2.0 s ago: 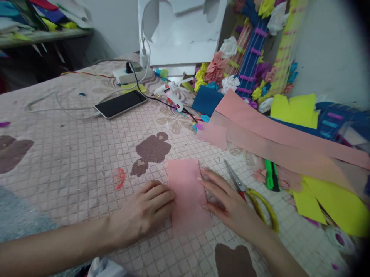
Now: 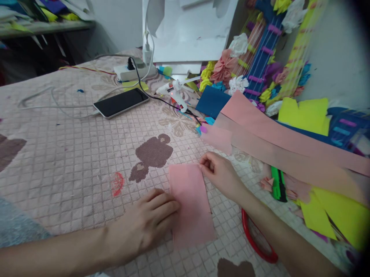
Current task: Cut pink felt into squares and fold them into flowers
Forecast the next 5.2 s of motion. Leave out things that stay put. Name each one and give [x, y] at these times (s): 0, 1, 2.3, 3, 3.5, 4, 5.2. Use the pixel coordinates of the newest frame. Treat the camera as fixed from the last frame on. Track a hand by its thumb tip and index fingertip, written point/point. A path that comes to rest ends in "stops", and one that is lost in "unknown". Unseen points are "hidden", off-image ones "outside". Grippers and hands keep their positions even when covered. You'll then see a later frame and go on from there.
pink felt piece: [191, 205] [189, 197] [189, 198] [195, 212] [193, 211] [193, 206] [196, 211]
left hand: [175, 223]/[185, 222] [172, 222]/[184, 218] [167, 204]/[187, 186] [173, 227]/[181, 226] [174, 234]/[179, 234] [174, 224]/[180, 221] [177, 230]/[184, 226]
right hand: [204, 166]/[203, 168] [185, 241]/[179, 207] [190, 244]/[181, 216] [223, 226]/[210, 217] [226, 221]/[208, 214] [217, 225]/[206, 208] [218, 210]/[209, 211]

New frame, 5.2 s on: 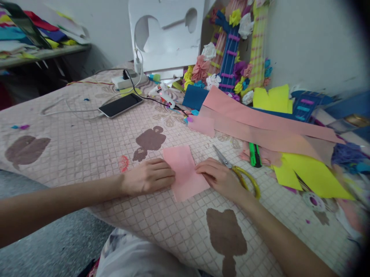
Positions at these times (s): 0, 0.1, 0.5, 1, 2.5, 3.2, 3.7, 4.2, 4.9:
pink felt piece: [184, 173] [184, 173] [190, 182] [183, 181] [181, 186] stops
left hand: [170, 184]/[176, 183] [169, 182]/[176, 184] [176, 166]/[172, 173] [168, 164]/[167, 165] [171, 159]/[174, 162] [171, 166]/[170, 168] [167, 170]/[172, 169] [167, 171]/[171, 169] [169, 182]/[181, 162]
right hand: [202, 173]/[195, 174] [203, 172]/[196, 174] [216, 181]/[218, 184] [200, 170]/[201, 173] [202, 169]/[198, 170] [204, 177]/[196, 177] [205, 177]/[194, 172] [188, 196]/[187, 168] [198, 180]/[192, 166]

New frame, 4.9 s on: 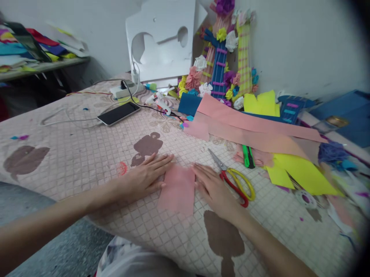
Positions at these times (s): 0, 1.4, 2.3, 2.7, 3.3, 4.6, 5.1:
pink felt piece: [178, 190] [179, 188] [182, 176] [197, 159] [191, 155] [189, 168] [191, 169]
red and yellow scissors: [231, 177] [231, 177] [231, 177] [231, 177] [225, 176] [221, 161] [220, 162]
left hand: [166, 185]/[177, 165] [172, 183]/[177, 185] [191, 148]/[182, 155] [205, 152]/[201, 153] [198, 150]/[194, 151] [200, 163]/[195, 162] [193, 164]/[197, 158]
right hand: [194, 182]/[188, 169] [198, 179]/[192, 182] [202, 164]/[204, 172] [216, 156]/[216, 162] [222, 168]/[227, 167] [208, 174]/[215, 169] [208, 174]/[215, 170]

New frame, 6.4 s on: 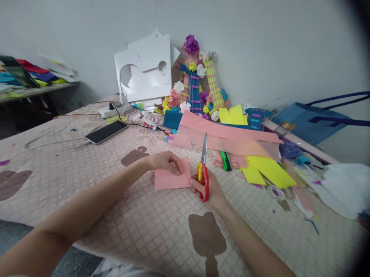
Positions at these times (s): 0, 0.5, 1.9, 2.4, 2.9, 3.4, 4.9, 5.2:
pink felt piece: [173, 175] [164, 153] [163, 156] [162, 156] [162, 156] [164, 156] [166, 160] [166, 159]
red and yellow scissors: [203, 169] [199, 188] [194, 192] stops
left hand: [180, 176]/[182, 173] [168, 149]/[169, 147] [168, 153]/[169, 150] [167, 152]/[169, 150] [167, 153]/[168, 150] [168, 154]/[169, 152] [171, 158]/[172, 156] [171, 158]/[171, 156]
right hand: [189, 181]/[196, 176] [207, 182]/[186, 190] [201, 180]/[181, 200] [201, 180]/[185, 202] stops

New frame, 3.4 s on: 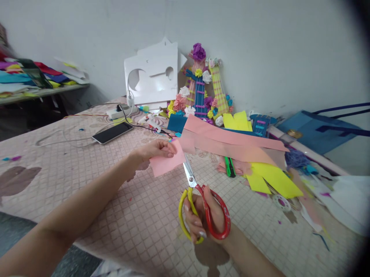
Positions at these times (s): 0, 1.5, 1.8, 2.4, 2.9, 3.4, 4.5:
pink felt piece: [168, 159] [170, 163] [170, 162] [172, 165] [172, 165] [172, 166] [173, 170]
left hand: [173, 157]/[173, 155] [175, 161]/[176, 159] [175, 161]/[175, 160] [177, 165]/[178, 163] [177, 165]/[178, 163] [178, 167]/[179, 165] [180, 171]/[181, 170]

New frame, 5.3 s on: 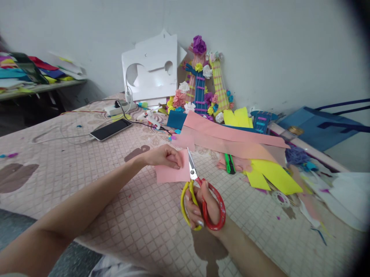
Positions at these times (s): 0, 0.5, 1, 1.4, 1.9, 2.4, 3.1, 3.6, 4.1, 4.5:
pink felt piece: [173, 168] [173, 168] [174, 167] [176, 180] [175, 175] [176, 168] [177, 169] [176, 169] [177, 166] [180, 164]
red and yellow scissors: [198, 190] [212, 181] [210, 179] [214, 183] [214, 183] [213, 180] [247, 166] [249, 173] [260, 180] [263, 190]
small pink felt offcut: hidden hidden hidden [201, 172] [250, 163] stops
left hand: [180, 169]/[181, 168] [178, 168]/[180, 167] [182, 165]/[187, 145] [189, 179]/[193, 163] [186, 169]/[182, 169] [183, 158]/[179, 156] [175, 162]/[176, 160] [175, 163]/[179, 160] [179, 160]/[181, 157] [182, 161]/[185, 156]
right hand: [206, 179]/[188, 197] [215, 173]/[203, 188] [211, 179]/[213, 176] [205, 175]/[208, 182] [252, 160]/[259, 163] [213, 186]/[218, 179] [245, 172]/[252, 170] [249, 177]/[257, 177] [260, 185]/[271, 185] [258, 177]/[263, 178]

